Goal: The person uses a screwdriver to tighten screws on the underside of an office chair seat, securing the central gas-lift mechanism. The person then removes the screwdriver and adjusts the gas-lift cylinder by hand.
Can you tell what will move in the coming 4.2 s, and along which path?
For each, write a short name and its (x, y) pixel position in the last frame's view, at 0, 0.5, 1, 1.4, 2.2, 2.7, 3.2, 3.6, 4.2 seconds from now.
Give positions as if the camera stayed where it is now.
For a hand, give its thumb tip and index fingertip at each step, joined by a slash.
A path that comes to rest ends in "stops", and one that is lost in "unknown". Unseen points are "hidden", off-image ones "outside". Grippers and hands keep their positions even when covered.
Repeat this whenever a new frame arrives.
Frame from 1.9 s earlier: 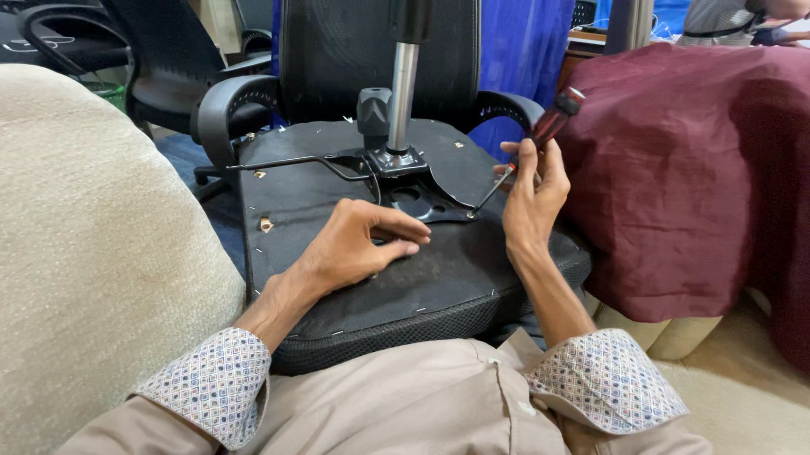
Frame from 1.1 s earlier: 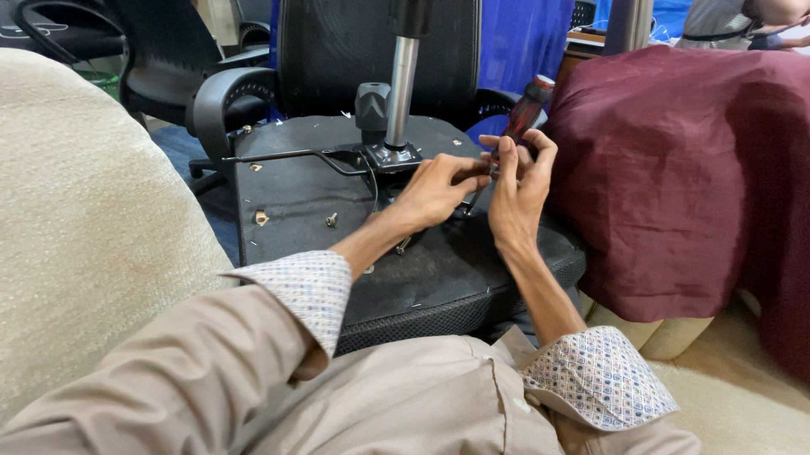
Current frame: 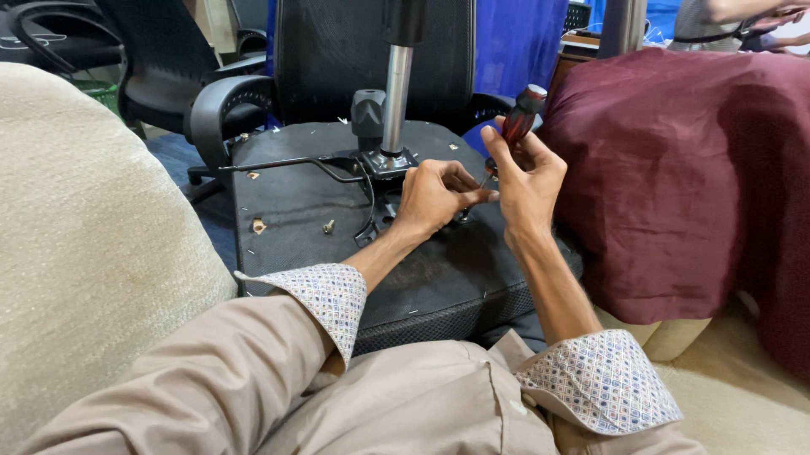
red and black screwdriver: (511, 135) (503, 130) (503, 130) (511, 131) (503, 126) (510, 130) (506, 127) (489, 125) (510, 123)
left hand: (490, 196)/(474, 188) (482, 184)/(487, 176) (484, 180)/(488, 172) (487, 183)/(486, 173) (484, 179)/(485, 174) (484, 186)/(479, 178) (489, 185)/(476, 180) (481, 181)/(481, 179) (492, 173)/(499, 170)
right hand: (489, 133)/(497, 123) (502, 125)/(490, 125) (512, 132)/(504, 120) (501, 129)/(497, 133) (498, 135)/(510, 127) (489, 138)/(507, 123) (489, 138)/(494, 132) (499, 125)/(483, 126) (509, 123)/(506, 120)

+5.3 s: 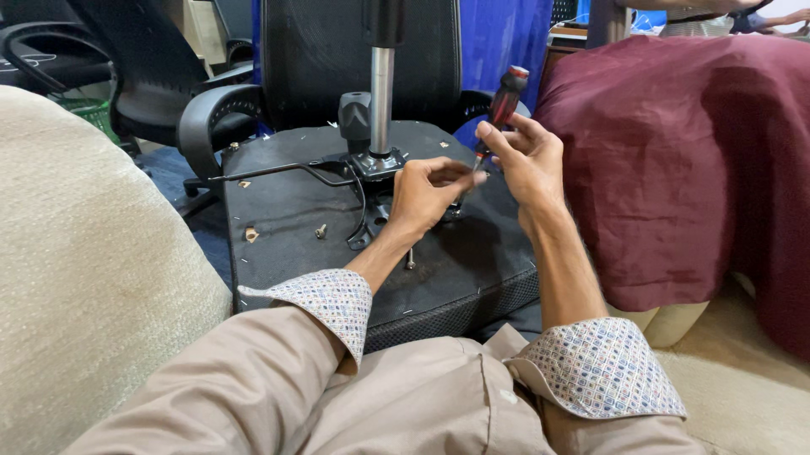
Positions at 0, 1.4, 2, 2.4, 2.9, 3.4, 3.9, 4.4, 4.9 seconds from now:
red and black screwdriver: (497, 119) (497, 118) (499, 116) (501, 119) (475, 113) (494, 116) (481, 112) (484, 111) (477, 110)
right hand: (483, 128)/(496, 112) (495, 122)/(488, 117) (496, 123)/(500, 111) (484, 124)/(488, 114) (481, 120)/(485, 113) (487, 120)/(476, 126) (479, 126)/(486, 116) (474, 128)/(493, 112) (466, 130)/(487, 117)

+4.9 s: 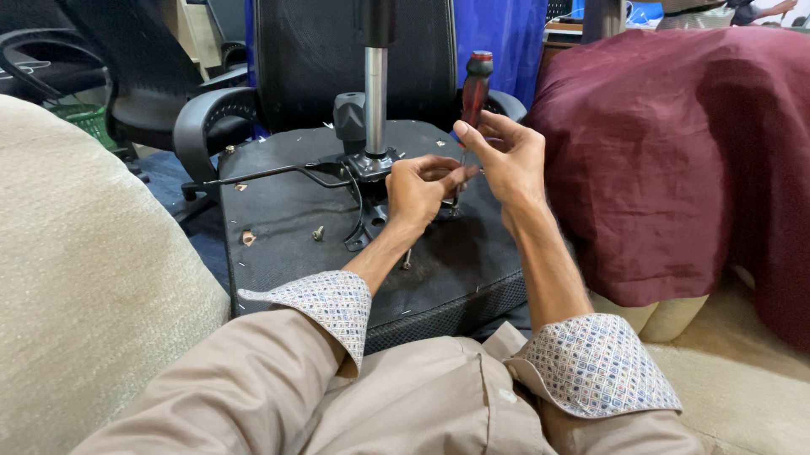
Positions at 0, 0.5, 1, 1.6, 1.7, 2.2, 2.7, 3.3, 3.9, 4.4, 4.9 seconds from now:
red and black screwdriver: (471, 107) (486, 108) (488, 106) (482, 105) (480, 109) (472, 105) (488, 106) (489, 105) (487, 102) (487, 102) (479, 104)
left hand: (470, 170)/(461, 165) (470, 171)/(466, 163) (471, 166)/(472, 159) (472, 169)/(470, 164) (472, 174)/(461, 169) (466, 166)/(464, 161) (470, 169)/(475, 166) (470, 163)/(476, 158) (474, 163)/(479, 157) (471, 166)/(468, 167) (472, 172)/(464, 169)
right hand: (460, 127)/(481, 114) (469, 119)/(471, 115) (481, 109)/(471, 123) (470, 116)/(469, 117) (464, 121)/(475, 108) (463, 118)/(477, 105) (489, 112)/(483, 104) (488, 107)/(494, 93) (492, 109)/(477, 108) (478, 119)/(479, 115) (459, 122)/(478, 109)

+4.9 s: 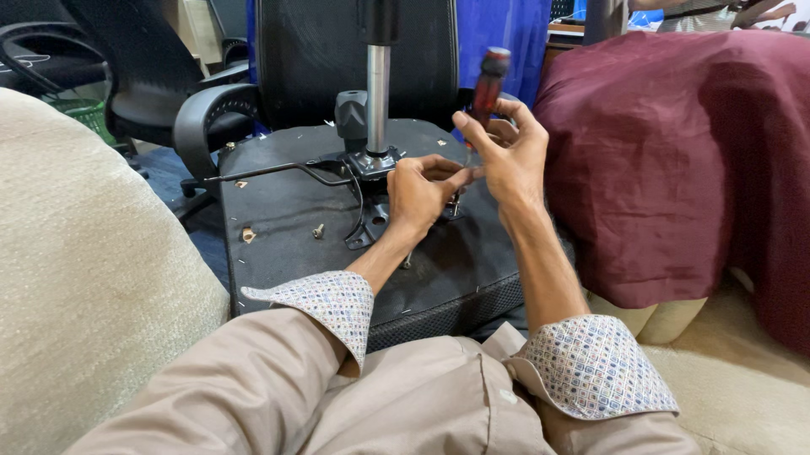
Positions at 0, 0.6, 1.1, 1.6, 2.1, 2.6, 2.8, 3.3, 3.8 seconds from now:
red and black screwdriver: (482, 104) (506, 97) (516, 91) (487, 108) (490, 117) (499, 103) (461, 149) (431, 193) (447, 178)
long metal bolt: (456, 206) (458, 206) (452, 232) (480, 257) stops
left hand: (474, 172)/(466, 169) (462, 194)/(464, 173) (469, 219)/(471, 194) (423, 148)/(429, 140) (447, 222)/(445, 185) (362, 160)/(347, 166) (368, 196)/(344, 199) (364, 195)/(345, 207) (397, 196)/(391, 215)
right hand: (462, 121)/(481, 109) (501, 100)/(507, 79) (510, 93)/(532, 77) (475, 113)/(499, 90) (478, 120)/(503, 102) (475, 102)/(498, 88) (431, 155)/(455, 156) (436, 203)/(431, 183) (447, 183)/(446, 165)

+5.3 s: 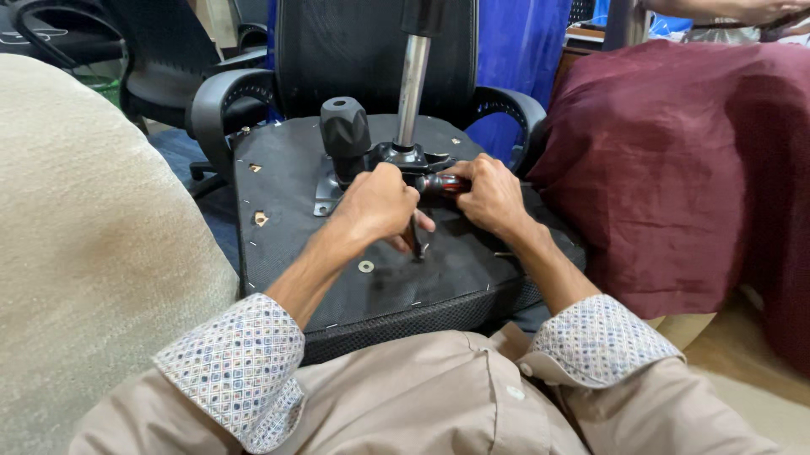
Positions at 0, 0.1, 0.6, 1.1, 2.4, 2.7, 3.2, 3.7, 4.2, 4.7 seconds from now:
red and black screwdriver: (456, 185) (458, 182) (461, 183) (476, 183) (494, 82) (453, 65) (373, 118) (345, 122) (343, 121) (361, 125)
left hand: (406, 192)/(407, 213) (414, 193)/(419, 217) (367, 160)/(335, 136) (377, 166)/(341, 153) (374, 166)/(328, 135) (343, 155)/(332, 134) (356, 172)/(359, 151) (360, 163)/(350, 160) (353, 161)/(350, 145) (362, 157)/(351, 150)
right hand: (463, 192)/(445, 171) (463, 192)/(444, 172) (449, 190)/(449, 173) (457, 188)/(468, 172) (457, 67)/(457, 88) (423, 31)/(407, 71) (335, 92)/(333, 122) (330, 131)/(348, 106) (341, 132)/(351, 108) (337, 130)/(361, 106)

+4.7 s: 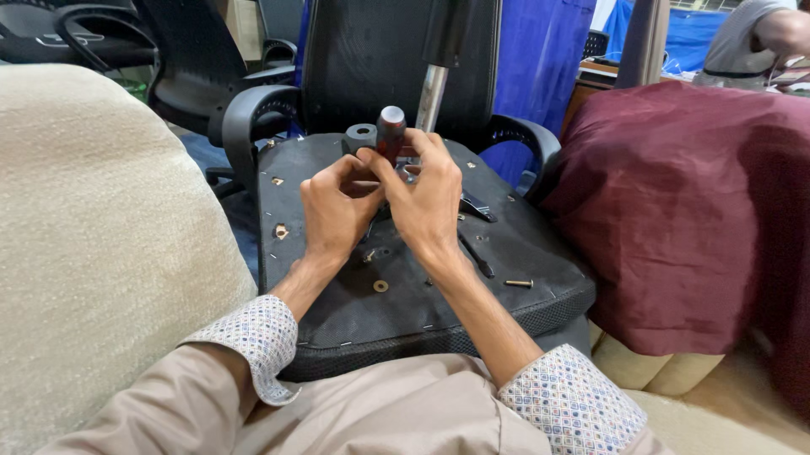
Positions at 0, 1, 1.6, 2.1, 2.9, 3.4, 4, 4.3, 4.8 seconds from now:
left hand: (387, 179)/(376, 171) (382, 172)/(381, 155) (384, 172)/(383, 157) (384, 170)/(385, 156) (389, 177)/(376, 167) (391, 177)/(379, 164) (390, 177)/(386, 163) stops
right hand: (366, 153)/(390, 131) (383, 150)/(402, 116) (383, 148)/(404, 116) (389, 148)/(406, 117) (378, 162)/(392, 134) (381, 160)/(396, 135) (388, 161)/(401, 135) (385, 157)/(395, 127) (387, 155)/(402, 125)

